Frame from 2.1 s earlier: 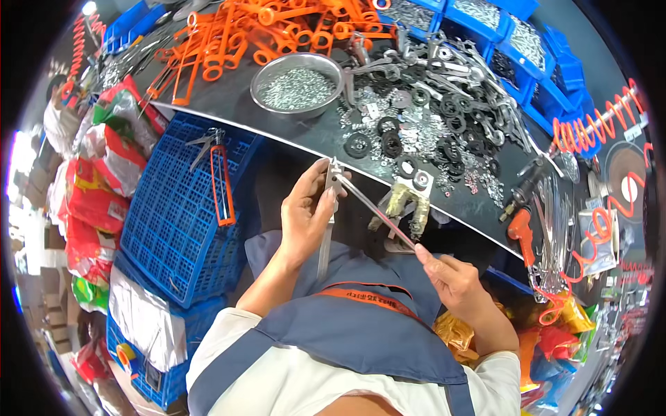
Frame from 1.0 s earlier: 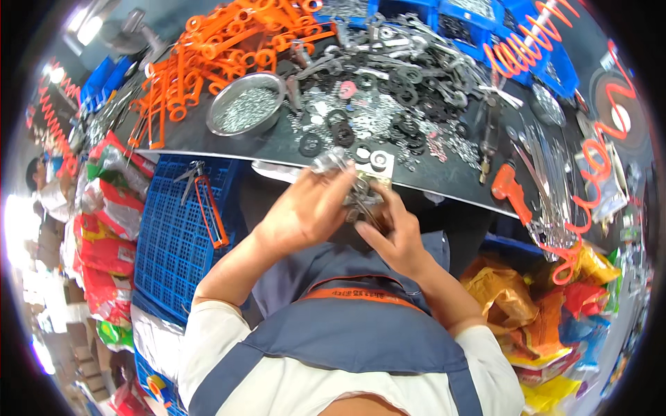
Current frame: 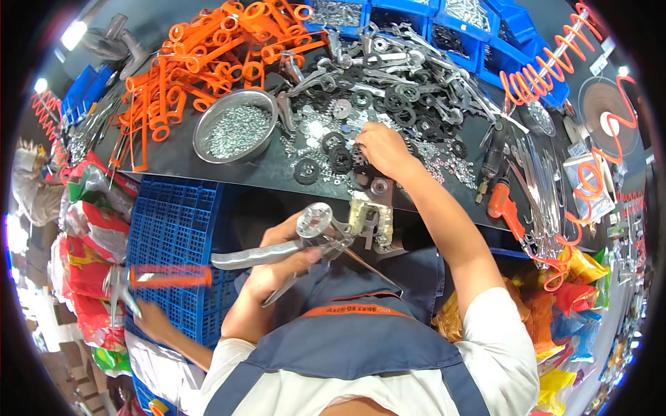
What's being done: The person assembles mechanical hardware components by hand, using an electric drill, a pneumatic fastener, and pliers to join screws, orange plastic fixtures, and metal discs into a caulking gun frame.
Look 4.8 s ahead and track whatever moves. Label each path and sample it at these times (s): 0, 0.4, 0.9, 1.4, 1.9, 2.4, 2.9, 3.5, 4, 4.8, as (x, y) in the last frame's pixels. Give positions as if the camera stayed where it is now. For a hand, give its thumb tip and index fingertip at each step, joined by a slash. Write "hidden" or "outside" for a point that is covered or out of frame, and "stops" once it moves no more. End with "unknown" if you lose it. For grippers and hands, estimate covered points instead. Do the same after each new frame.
silver caulking gun handle: (302, 243) (318, 246) (321, 250) (346, 245) (358, 255) (345, 258) (356, 264) (361, 282) (293, 295) (370, 256)
steel push rod: (369, 268) (375, 267) (376, 272) (398, 284) (397, 270) (389, 280) (394, 281) (378, 281) (362, 281) hidden
left hand: (318, 257)/(330, 228) (348, 243)/(352, 218) (347, 240)/(350, 216) (366, 233)/(360, 208) (370, 260)/(373, 247) (369, 254)/(369, 247) (378, 257)/(375, 253) (386, 260)/(403, 236) (335, 264)/(344, 241) (342, 241)/(351, 229)
right hand: (364, 145)/(362, 143) (365, 131)/(366, 132) (364, 122)/(365, 122) (379, 236)/(379, 230) (386, 247)/(371, 233) (391, 124)/(396, 119) (378, 217)/(376, 202) (400, 244)/(385, 230) (366, 167)/(364, 159) (388, 239)/(386, 232)

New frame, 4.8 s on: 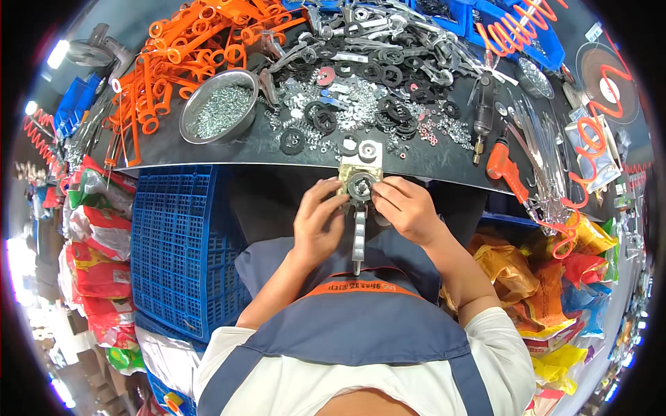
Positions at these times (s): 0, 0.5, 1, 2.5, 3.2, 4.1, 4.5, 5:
silver caulking gun handle: (360, 220) (364, 218) (360, 234) stops
orange caulking gun frame: hidden hidden hidden (328, 151) (352, 137) (363, 128) stops
metal disc with holes: hidden hidden hidden hidden hidden (386, 176) (361, 187) (364, 186)
left hand: (333, 210)/(341, 196) (354, 210)/(361, 198) (188, 120)/(180, 113) (360, 212)/(357, 174) (357, 208)/(354, 169) (366, 206)/(345, 168) (359, 208)/(354, 187) (335, 189)/(332, 167)
right hand: (381, 205)/(377, 197) (383, 198)/(381, 192) (434, 194)/(426, 181) (413, 160)/(416, 149) (412, 106)/(410, 101) (398, 182)/(402, 177) (381, 213)/(372, 203) (376, 209)/(371, 201)

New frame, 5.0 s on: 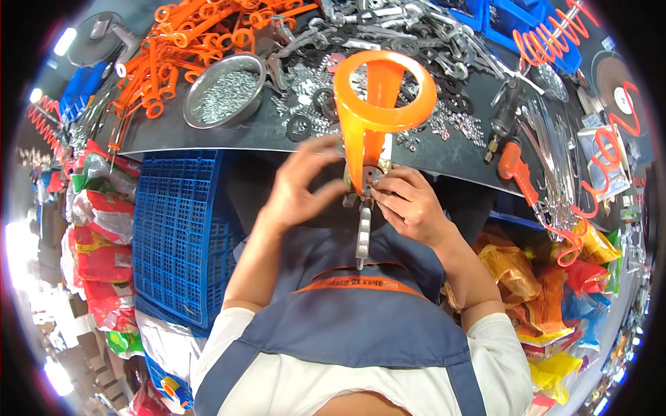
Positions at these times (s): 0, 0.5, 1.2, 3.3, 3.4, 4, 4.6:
orange pneumatic drill: (514, 167) (514, 167) (507, 158) (460, 248) (460, 249) (483, 210) (421, 160)
small silver screw: hidden hidden hidden (363, 221) (364, 222) (386, 176) hidden
left hand: (341, 181)/(339, 158) (246, 97)/(239, 90) (241, 156)/(252, 143) (347, 213)/(351, 221) (347, 213)/(352, 219) (371, 216)/(371, 206) (369, 205)/(374, 196)
right hand: (382, 203)/(378, 194) (382, 202)/(379, 192) (514, 156)/(517, 139) (438, 279)/(426, 251) (437, 279)/(426, 252) (464, 238)/(459, 198) (440, 197)/(440, 188)

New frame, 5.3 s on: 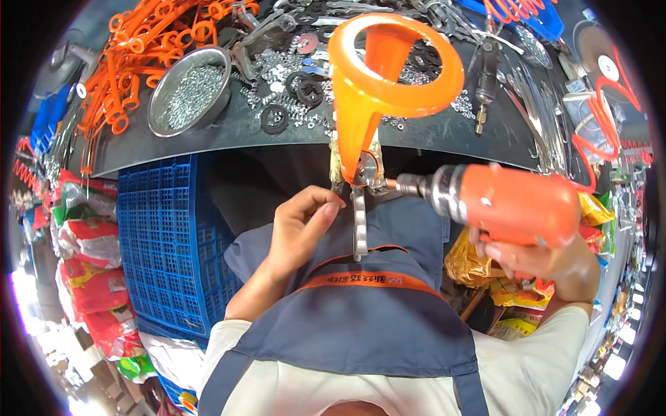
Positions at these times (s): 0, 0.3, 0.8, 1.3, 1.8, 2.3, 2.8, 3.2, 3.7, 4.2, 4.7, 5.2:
orange pneumatic drill: (505, 205) (493, 232) (492, 234) (466, 228) (448, 236) (457, 232) (456, 241) (474, 184) (430, 160) (457, 183) (495, 224) (480, 231)
small silver screw: hidden hidden hidden (340, 210) (335, 214) (336, 211) (340, 221) (378, 160) hidden hidden hidden hidden
left hand: (338, 208)/(347, 204) (317, 189)/(331, 198) (288, 174)/(303, 171) (313, 202)/(329, 204) (318, 201)/(332, 211) (318, 199)/(333, 210) (323, 203)/(343, 219) (361, 200)/(362, 186) (367, 192)/(364, 186) (366, 191)/(362, 188) (345, 199)/(367, 204) (339, 196)/(359, 220)
right hand: (489, 252)/(473, 219) (474, 281)/(454, 229) (468, 271)/(454, 243) (443, 265)/(430, 234) (430, 270)/(416, 242) (435, 265)/(422, 242) (433, 272)/(423, 254) (458, 217)/(446, 178) (440, 189)/(432, 179) (459, 225)/(446, 201) (475, 261)/(461, 228) (460, 267)/(446, 234)

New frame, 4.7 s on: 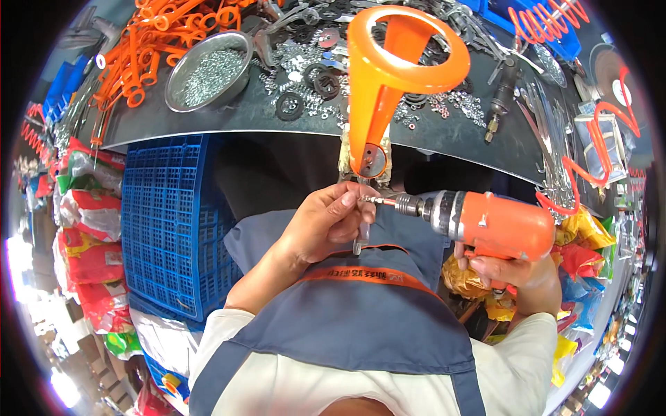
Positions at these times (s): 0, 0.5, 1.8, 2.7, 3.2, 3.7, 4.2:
orange pneumatic drill: (496, 225) (481, 232) (456, 167) (500, 204) (459, 248) (448, 249) (438, 254)
small silver screw: hidden hidden hidden hidden hidden (321, 208) (334, 219)
left hand: (351, 189)/(371, 196) (345, 186)/(363, 211) (371, 185)/(372, 176) (311, 180)/(314, 170) (313, 194)/(329, 206) (309, 193)/(325, 210) (323, 201)/(333, 222)
right hand: (474, 260)/(463, 227) (459, 266)/(447, 232) (450, 201)/(439, 172) (472, 238)/(466, 192) (431, 274)/(425, 247) (423, 278)/(418, 256) (416, 279)/(411, 263)

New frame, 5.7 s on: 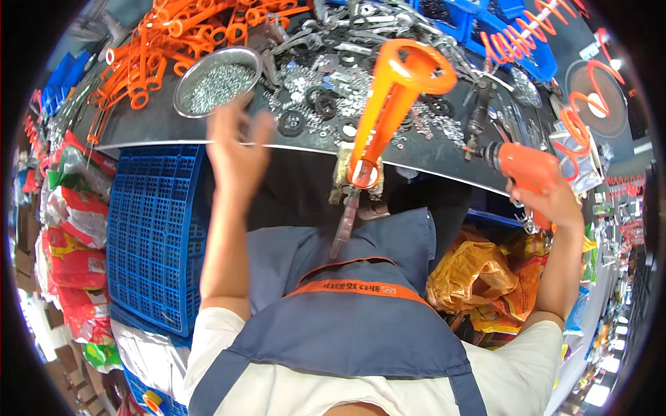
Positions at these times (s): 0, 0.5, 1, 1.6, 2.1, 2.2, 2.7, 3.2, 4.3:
silver caulking gun handle: (347, 218) (347, 218) (355, 222) (355, 223) (346, 219) (352, 217) (336, 224) (227, 215) (343, 209)
steel push rod: hidden hidden hidden hidden hidden hidden hidden (313, 222) (334, 226)
orange caulking gun frame: (389, 109) (381, 113) (389, 109) (384, 101) (368, 93) (362, 92) (378, 107) (123, 161) (362, 101)
orange pneumatic drill: (526, 168) (496, 162) stops
left hand: (274, 123)/(250, 92) (362, 178)/(370, 102) (377, 148)/(376, 145) (369, 151)/(371, 141) (364, 163)/(364, 140) (365, 162)/(365, 140) (366, 161)/(370, 150) (102, 194)/(142, 128) (376, 167)/(366, 143)
right hand: (512, 189)/(506, 162) (431, 177)/(432, 167) (353, 198)/(337, 201) (350, 193)/(336, 206) (345, 192)/(334, 206) (347, 192)/(339, 208) (348, 197)/(332, 187) (372, 246)/(374, 247) (404, 109)/(408, 89)

